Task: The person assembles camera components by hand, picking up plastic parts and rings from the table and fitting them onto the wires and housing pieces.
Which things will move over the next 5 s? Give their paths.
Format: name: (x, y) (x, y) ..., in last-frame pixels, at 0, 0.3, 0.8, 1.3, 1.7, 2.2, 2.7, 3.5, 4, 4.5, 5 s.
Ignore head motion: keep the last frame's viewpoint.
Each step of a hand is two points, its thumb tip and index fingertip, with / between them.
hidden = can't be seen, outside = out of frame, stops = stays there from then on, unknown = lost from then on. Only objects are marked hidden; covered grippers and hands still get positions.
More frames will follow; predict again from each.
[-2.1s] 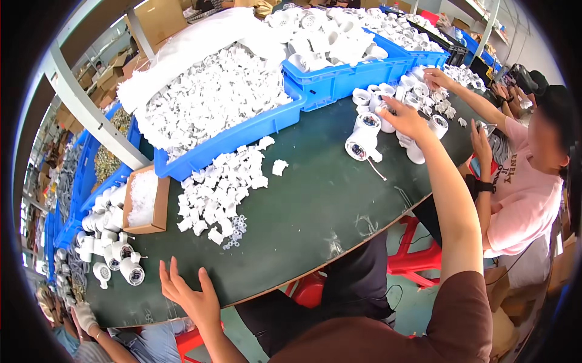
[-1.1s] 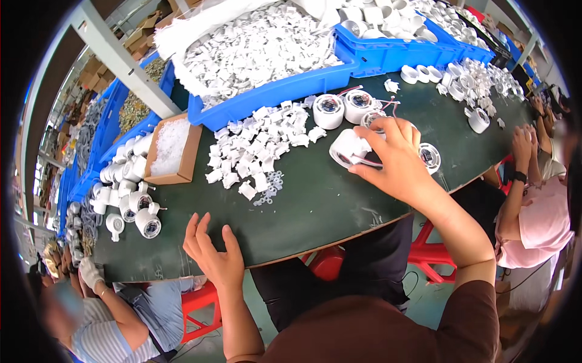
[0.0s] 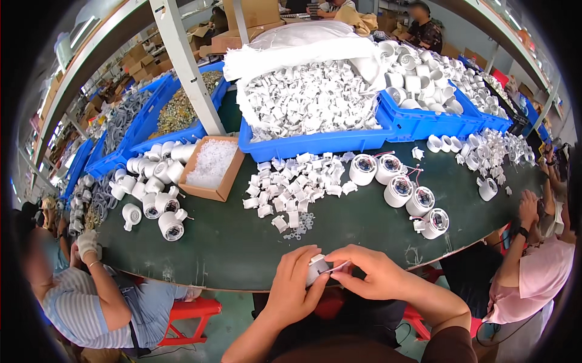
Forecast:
small white plastic bracket: hidden hidden hidden hidden hidden (348, 189) (325, 252) (320, 261) (316, 258) (315, 264) (314, 268)
left hand: (327, 276)/(319, 248) (316, 277)/(315, 262) (316, 269)/(313, 257) (318, 271)/(317, 261) (318, 269)/(317, 262) (316, 267)/(314, 262) (311, 261)/(318, 257) (312, 263)/(311, 249) (308, 265)/(312, 249) (319, 268)/(315, 255) (317, 276)/(319, 261)
right hand: (337, 277)/(328, 261) (334, 274)/(328, 267) (324, 264)/(323, 262) (328, 268)/(327, 266) (328, 266)/(327, 262) (356, 195)/(348, 182) (333, 261)/(317, 243) (322, 273)/(317, 252) (320, 271)/(317, 252) (327, 265)/(322, 251) (325, 251)/(322, 251)

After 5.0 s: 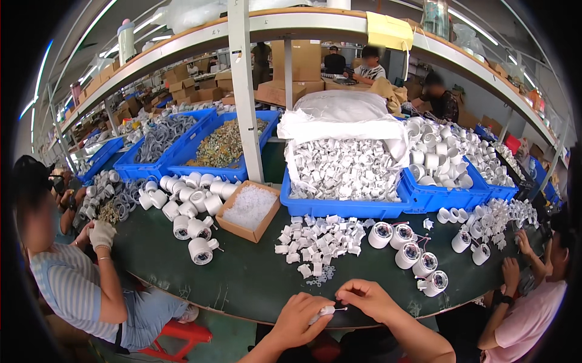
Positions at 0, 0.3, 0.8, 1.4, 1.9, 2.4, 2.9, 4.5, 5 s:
white camera housing with wire: (320, 315) (318, 313) (319, 315) (329, 313) (333, 314) (335, 313) (327, 319) (232, 244) (232, 244)
white camera housing with wire: (380, 235) (380, 235) (380, 235) (380, 235) (380, 235) (380, 235) (380, 235) (316, 310) (322, 312)
left hand: (329, 318)/(334, 305) (327, 317)/(330, 302) (329, 317)/(332, 302) (336, 313)/(334, 304) (339, 313)/(334, 304) (341, 311)/(338, 302) (333, 317)/(331, 310) (323, 314)/(319, 295) (320, 309)/(321, 301)
right hand: (339, 298)/(336, 298) (323, 289)/(321, 281) (334, 282)/(334, 278) (343, 310)/(337, 305) (342, 308)/(338, 303) (345, 302)/(343, 299) (338, 307)/(335, 305) (335, 309)/(333, 287) (328, 310)/(326, 305)

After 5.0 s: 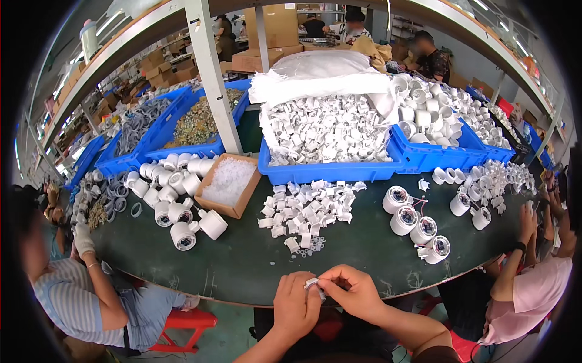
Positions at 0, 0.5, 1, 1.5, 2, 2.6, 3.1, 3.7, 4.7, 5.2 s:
small white plastic bracket: hidden hidden (345, 216) (344, 215) (335, 264) (333, 284) (323, 285) (312, 289) (326, 288) hidden
right hand: (322, 288)/(319, 282) (332, 285)/(324, 283) (332, 245)/(329, 238) (344, 225)/(342, 213) (343, 263)/(337, 251) (335, 295)/(334, 275) (322, 298)/(321, 277) (324, 291)/(321, 280) (340, 265)/(337, 261) (333, 286)/(326, 281)

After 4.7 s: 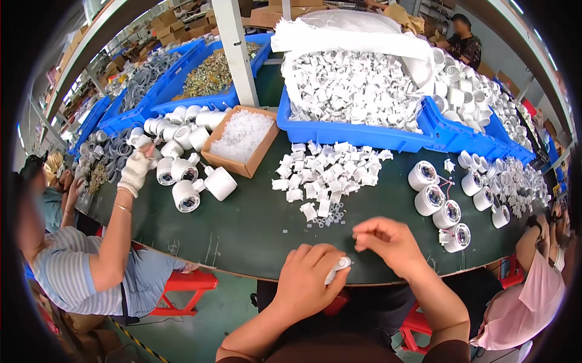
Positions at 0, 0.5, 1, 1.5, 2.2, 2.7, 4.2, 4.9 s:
white camera housing with wire: (335, 270) (337, 269) (338, 270) (311, 272) (231, 204) stops
white camera housing with wire: (423, 175) (423, 175) (423, 175) (423, 175) (398, 184) (328, 264) (324, 274) (329, 273)
left hand: (343, 270)/(343, 257) (344, 266)/(340, 253) (344, 265)/(340, 252) (316, 268)/(313, 261) (280, 255)/(260, 228) (337, 272)/(330, 242) (328, 264)/(329, 259) (336, 264)/(337, 258)
right hand: (359, 238)/(356, 233) (351, 262)/(343, 256) (345, 256)/(341, 251) (338, 258)/(331, 255) (395, 203)/(405, 167) (346, 271)/(349, 250) (374, 185)/(370, 178) (341, 165)/(345, 145)

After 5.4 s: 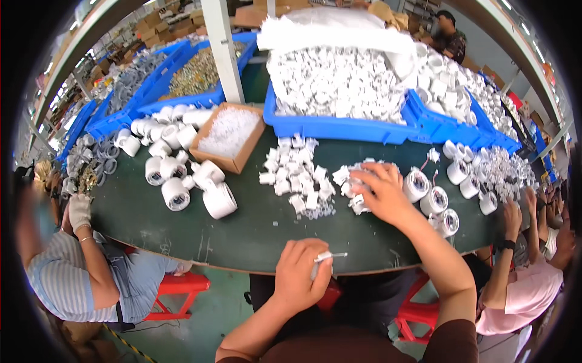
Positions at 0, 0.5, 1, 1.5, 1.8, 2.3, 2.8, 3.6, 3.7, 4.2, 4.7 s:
white camera housing with wire: (320, 267) (320, 267) (334, 277) (313, 266) (311, 254) (319, 257) (305, 267) (303, 269) (307, 267) (315, 266) (312, 266)
small white plastic bracket: hidden (373, 231) (365, 240) (345, 253) (325, 254) (319, 251) (313, 259) (312, 259) (315, 259) hidden hidden
left hand: (324, 260)/(326, 254) (321, 261)/(322, 254) (328, 260)/(335, 260) (310, 253)/(314, 250) (311, 255)/(313, 231) (321, 262)/(318, 240) (314, 264)/(310, 249) (311, 265)/(309, 252) (315, 263)/(313, 251) (320, 262)/(317, 250) (318, 259)/(315, 253)
right hand: (358, 190)/(354, 177) (373, 241)/(371, 222) (364, 249)/(359, 231) (344, 265)/(339, 241) (328, 266)/(322, 239) (323, 266)/(323, 240) (326, 255)/(322, 251) (321, 246)/(313, 241) (327, 256)/(317, 249) (324, 257)/(321, 250) (327, 251)/(320, 248)

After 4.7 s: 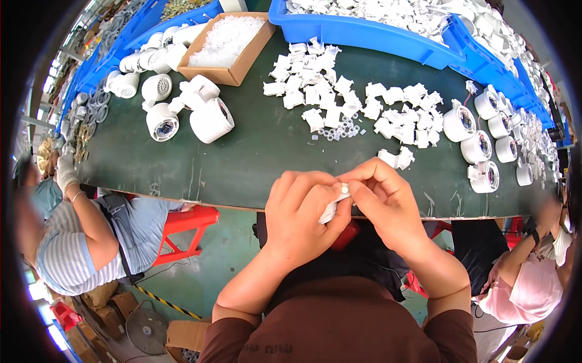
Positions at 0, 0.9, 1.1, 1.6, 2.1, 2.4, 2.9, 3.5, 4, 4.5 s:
white camera housing with wire: (202, 90) (168, 86) hidden hidden hidden hidden hidden hidden hidden hidden
white camera housing with wire: (212, 121) (210, 114) (171, 101) hidden hidden hidden hidden hidden hidden hidden
white camera housing with wire: (485, 177) (485, 177) (485, 177) (485, 177) (451, 196) (359, 204) (336, 208) (341, 211) (327, 208) (317, 196)
white camera housing with bracket: (162, 123) (138, 134) (116, 150) (121, 139) (121, 139) (121, 139) (121, 139) (121, 139) hidden hidden
small white plastic bracket: (387, 158) (387, 158) (387, 158) (387, 158) (387, 158) (387, 158) (387, 158) (387, 158) (377, 163) (350, 195)
left hand: (337, 196)/(335, 190) (234, 123)/(212, 100) (188, 103)/(166, 87) (169, 132)/(146, 112) (310, 216)/(318, 193) (369, 230)/(355, 174) (348, 203)/(343, 181) (340, 203)/(345, 190) (329, 192)/(334, 190) (319, 185)/(321, 168)
right hand: (350, 188)/(342, 183) (369, 209)/(363, 209) (376, 217)/(372, 217) (446, 196)/(466, 176) (448, 202)/(464, 176) (360, 238)/(380, 181) (356, 214)/(357, 201) (355, 209)/(354, 198) (388, 172)/(378, 152) (354, 207)/(343, 177)

